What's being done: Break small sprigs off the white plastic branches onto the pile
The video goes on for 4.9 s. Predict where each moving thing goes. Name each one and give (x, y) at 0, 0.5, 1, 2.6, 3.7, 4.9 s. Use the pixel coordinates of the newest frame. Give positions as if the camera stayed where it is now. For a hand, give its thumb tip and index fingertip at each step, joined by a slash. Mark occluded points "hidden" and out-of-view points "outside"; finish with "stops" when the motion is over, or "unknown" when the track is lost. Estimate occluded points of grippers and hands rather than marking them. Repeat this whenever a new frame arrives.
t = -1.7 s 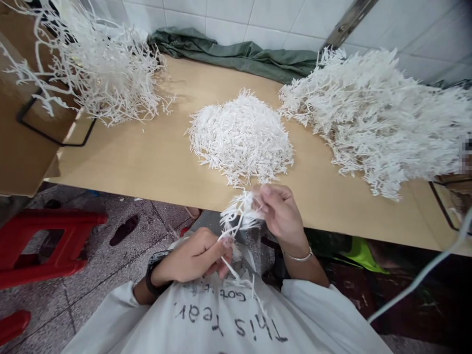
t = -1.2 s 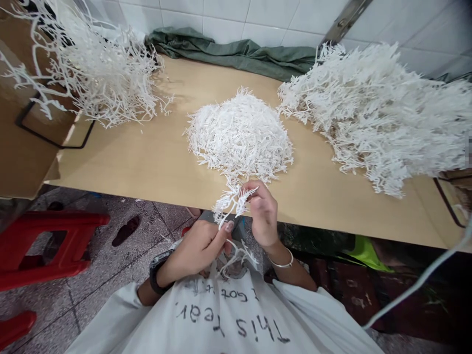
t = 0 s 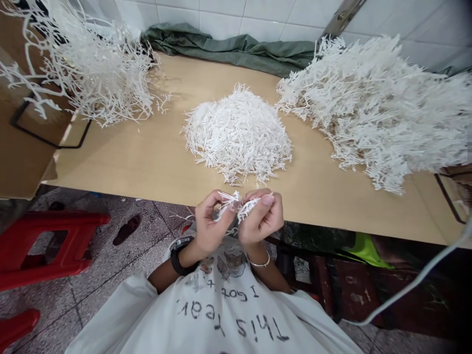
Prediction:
white plastic branch: (236, 210) (234, 209) (232, 204) (222, 218) (227, 231) (226, 211)
left hand: (234, 202)/(232, 204) (237, 205)/(237, 216) (231, 200)/(228, 214) (214, 166)/(213, 195) (232, 204)/(209, 227) (220, 177)/(218, 205)
right hand: (264, 196)/(249, 203) (260, 185)/(238, 195) (261, 179)/(236, 182) (276, 132)/(264, 176) (258, 189)/(267, 221) (273, 152)/(273, 156)

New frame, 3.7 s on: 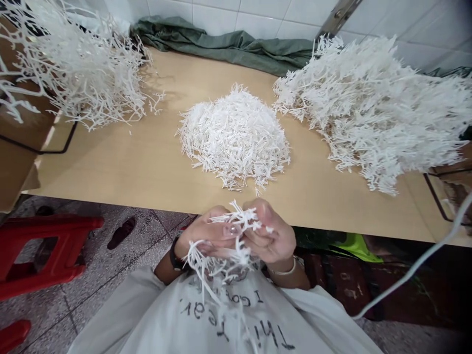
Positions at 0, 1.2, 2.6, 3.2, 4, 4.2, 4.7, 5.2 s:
white plastic branch: (229, 251) (226, 225) (220, 234) (220, 220) (227, 233) (226, 232) (234, 236) (274, 275)
left hand: (233, 221)/(208, 242) (219, 188)/(218, 217) (219, 195)/(207, 218) (220, 204)/(210, 230) (241, 212)/(230, 226) (235, 212)/(227, 225) (236, 231)/(251, 207) (250, 253)/(222, 260)
right hand: (263, 207)/(270, 237) (272, 157)/(272, 161) (286, 171)/(277, 189) (226, 230)/(232, 236) (256, 182)/(259, 191) (234, 211)/(235, 220) (243, 207)/(248, 225) (281, 247)/(296, 257)

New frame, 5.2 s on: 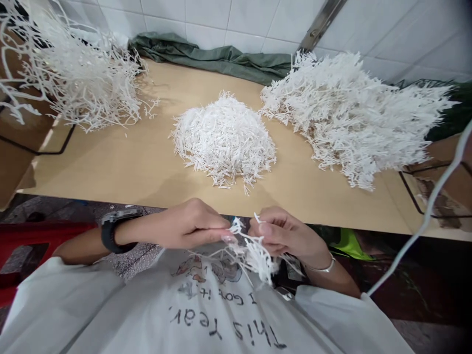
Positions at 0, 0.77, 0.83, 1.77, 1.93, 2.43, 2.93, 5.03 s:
white plastic branch: (252, 252) (277, 214) (279, 216) (300, 223) (288, 215) (273, 204) (260, 214) (299, 208)
left hand: (232, 235)/(208, 242) (222, 146)/(230, 119) (235, 146)/(245, 118) (211, 133)/(218, 132) (214, 126)/(219, 115) unknown
right hand: (257, 226)/(274, 238) (300, 190)/(307, 210) (297, 191)/(302, 211) (328, 194)/(342, 223) (307, 192)/(321, 217) (289, 179)/(301, 203) (281, 190)/(287, 212) (314, 198)/(315, 209)

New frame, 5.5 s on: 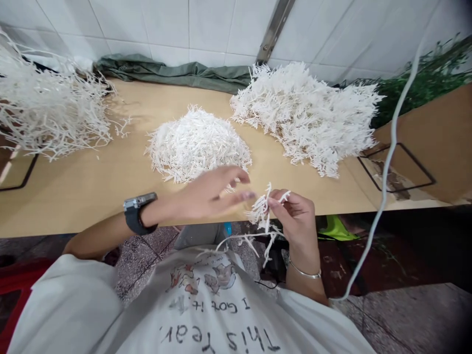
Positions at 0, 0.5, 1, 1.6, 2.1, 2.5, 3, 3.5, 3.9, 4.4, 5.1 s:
white plastic branch: (262, 216) (250, 222) (241, 223) (231, 242) (234, 223) (230, 249) (242, 219) (247, 220) (243, 220) (232, 256) (241, 224)
left hand: (250, 191)/(248, 183) (245, 217)/(237, 227) (235, 209)/(231, 223) (218, 228)/(210, 240) (226, 224)/(216, 243) (212, 224)/(194, 243) (191, 150)/(196, 159) (191, 134)/(205, 112) (247, 208)/(246, 194) (227, 240)/(207, 255) (202, 142)/(192, 153)
right hand: (268, 200)/(274, 212) (246, 213)/(245, 226) (234, 205)/(243, 226) (236, 228)/(251, 242) (223, 231)/(234, 238) (230, 232)/(240, 257) (250, 196)/(247, 212) (255, 192)/(255, 214) (249, 191)/(251, 212) (247, 241)/(250, 255) (265, 188)/(260, 207)

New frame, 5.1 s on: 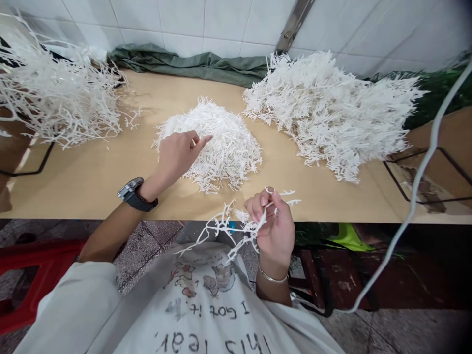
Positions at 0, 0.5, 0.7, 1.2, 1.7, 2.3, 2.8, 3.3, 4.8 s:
white plastic branch: (245, 224) (255, 229) (257, 229) (247, 225) (239, 210) (223, 218) (220, 218) (218, 240) (207, 220)
left hand: (209, 136)/(198, 147) (260, 234)/(256, 215) (255, 227)/(254, 231) (246, 221)/(239, 234) (240, 226)/(233, 208) (224, 220)/(224, 221) (230, 232)/(228, 223) (223, 248)/(208, 278) (205, 234)/(194, 256)
right hand: (273, 189)/(266, 208) (281, 206)/(278, 218) (290, 210)/(286, 224) (265, 223)/(251, 212) (247, 212)/(240, 227) (230, 224)/(232, 233) (231, 215)/(237, 234) (310, 194)/(314, 220) (217, 190)/(231, 207)

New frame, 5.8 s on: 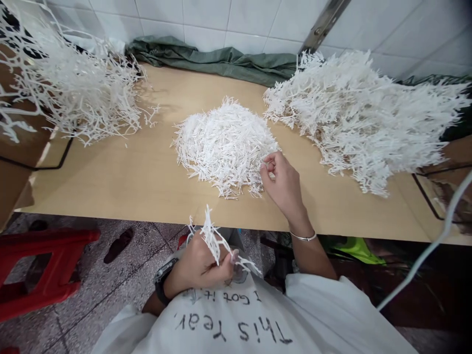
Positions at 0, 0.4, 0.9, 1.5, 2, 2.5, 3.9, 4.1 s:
white plastic branch: (218, 244) (229, 245) (216, 263) (224, 250) (225, 232) (207, 251) (234, 234) (233, 228)
left hand: (235, 255)/(215, 268) (240, 261)/(210, 266) (214, 285)/(190, 288) (237, 265)/(210, 282) (223, 235)/(204, 266) (206, 248)/(185, 286) (227, 254)/(206, 279) (221, 248)/(203, 275)
right hand: (263, 168)/(261, 164) (239, 184)/(251, 206) (226, 236)/(219, 250) (222, 205)/(221, 234) (234, 196)/(247, 214) (314, 136)/(310, 171) (254, 189)/(265, 209) (259, 178)/(271, 204)

